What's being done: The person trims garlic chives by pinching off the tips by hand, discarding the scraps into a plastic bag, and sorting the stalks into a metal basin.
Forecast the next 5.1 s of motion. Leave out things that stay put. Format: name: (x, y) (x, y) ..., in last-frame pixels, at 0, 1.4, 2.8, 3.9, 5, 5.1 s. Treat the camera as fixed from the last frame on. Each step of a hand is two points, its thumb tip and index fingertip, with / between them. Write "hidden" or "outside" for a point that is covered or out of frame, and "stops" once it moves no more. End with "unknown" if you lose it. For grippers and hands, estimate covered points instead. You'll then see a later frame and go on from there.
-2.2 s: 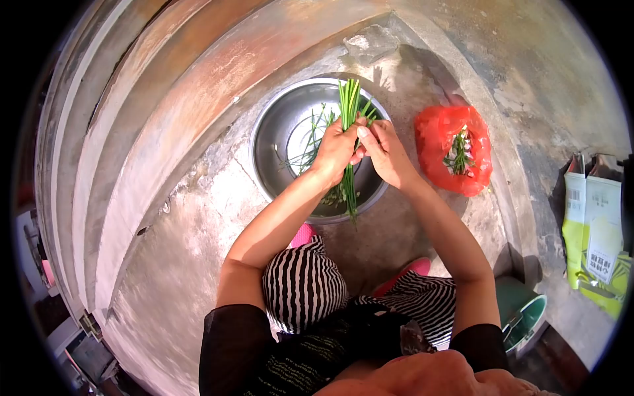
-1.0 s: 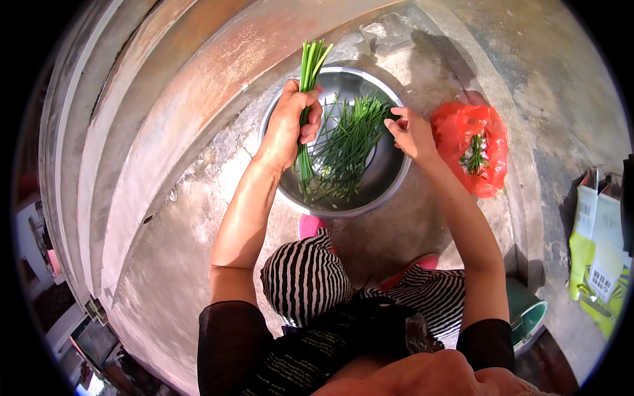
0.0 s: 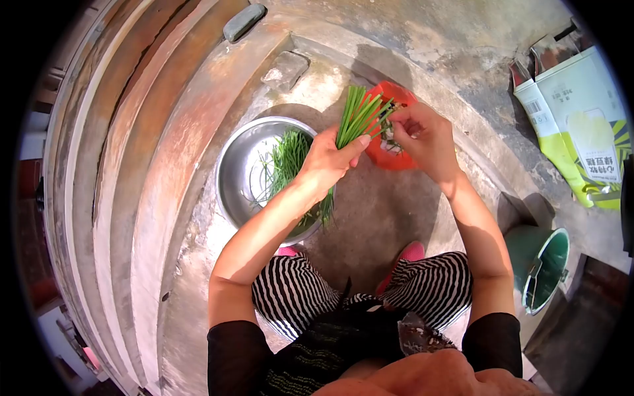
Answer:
bunch of green garlic chives: (344, 142) (338, 150) (337, 154) (342, 160) stops
left hand: (370, 138)/(367, 139) (361, 145)/(360, 151) (366, 147)/(365, 154) (368, 153)/(371, 166) (364, 152)/(369, 161) (365, 152)/(369, 160)
right hand: (395, 125)/(393, 119) (386, 129)/(385, 132) (423, 108)/(421, 106) (410, 117)/(410, 113) (401, 123)/(392, 125) (394, 129)/(384, 128)

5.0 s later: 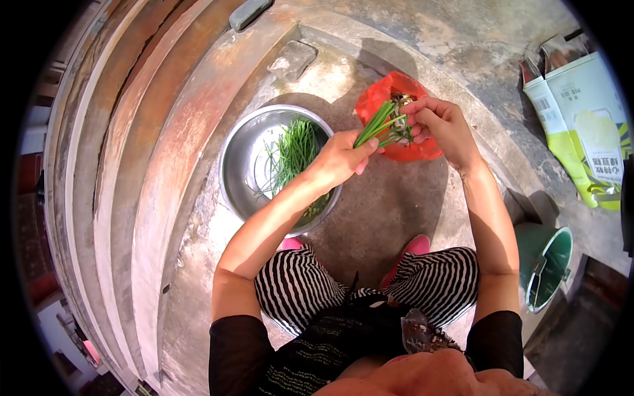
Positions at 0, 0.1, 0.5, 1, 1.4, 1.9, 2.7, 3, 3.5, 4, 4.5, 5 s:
left hand: (377, 140)/(381, 150) (378, 141)/(381, 150) (371, 133)/(381, 151) (364, 135)/(378, 147) (369, 139)/(384, 154) (375, 140)/(384, 156) (371, 139)/(375, 156) (371, 137)/(379, 154) (373, 142)/(381, 157) (375, 143)/(383, 156) (378, 145)/(372, 167) (375, 142)/(381, 156)
right hand: (415, 112)/(406, 114) (408, 117)/(399, 117) (404, 127)/(402, 123) (434, 103)/(435, 90) (396, 121)/(394, 123) (397, 137)/(400, 134) (399, 129)/(408, 127) (442, 94)/(443, 94) (403, 127)/(405, 130) (402, 136)/(405, 132) (398, 141)/(395, 141) (402, 138)/(402, 138)

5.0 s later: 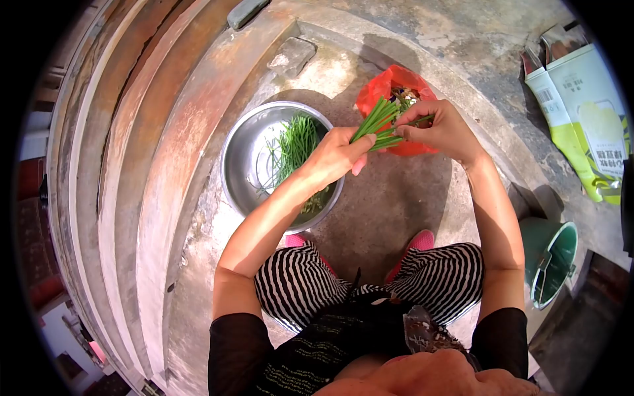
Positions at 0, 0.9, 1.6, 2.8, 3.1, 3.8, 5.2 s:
left hand: (374, 135)/(381, 150) (365, 126)/(362, 146) (364, 128)/(378, 146) (370, 137)/(380, 158) (372, 139)/(380, 159) (372, 140)/(380, 160) (377, 142)/(385, 165)
right hand: (401, 130)/(402, 130) (401, 118)/(406, 117) (432, 96)/(438, 89) (435, 95)/(436, 89) (416, 101)/(408, 98) (425, 93)/(425, 96) (403, 113)/(403, 115)

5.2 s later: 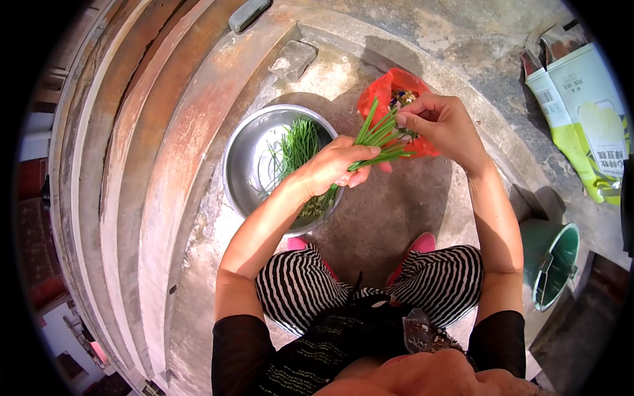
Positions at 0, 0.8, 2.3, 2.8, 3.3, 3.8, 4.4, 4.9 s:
bunch of green garlic chives: (352, 152) (347, 151) (347, 153) (348, 157) (349, 154) (347, 151) (336, 148) (322, 143)
left hand: (376, 145)/(384, 169) (370, 145)/(388, 162) (369, 148)/(387, 168) (370, 148)/(388, 175) (374, 145)/(359, 173) (366, 144)/(360, 151) (362, 147)/(355, 139) (347, 138)/(342, 126)
right hand: (402, 116)/(403, 118) (418, 109)/(416, 108) (429, 100)/(427, 90) (400, 129)/(399, 132) (427, 99)/(420, 100) (400, 131)/(400, 129) (412, 110)/(416, 108) (399, 125)/(401, 126)

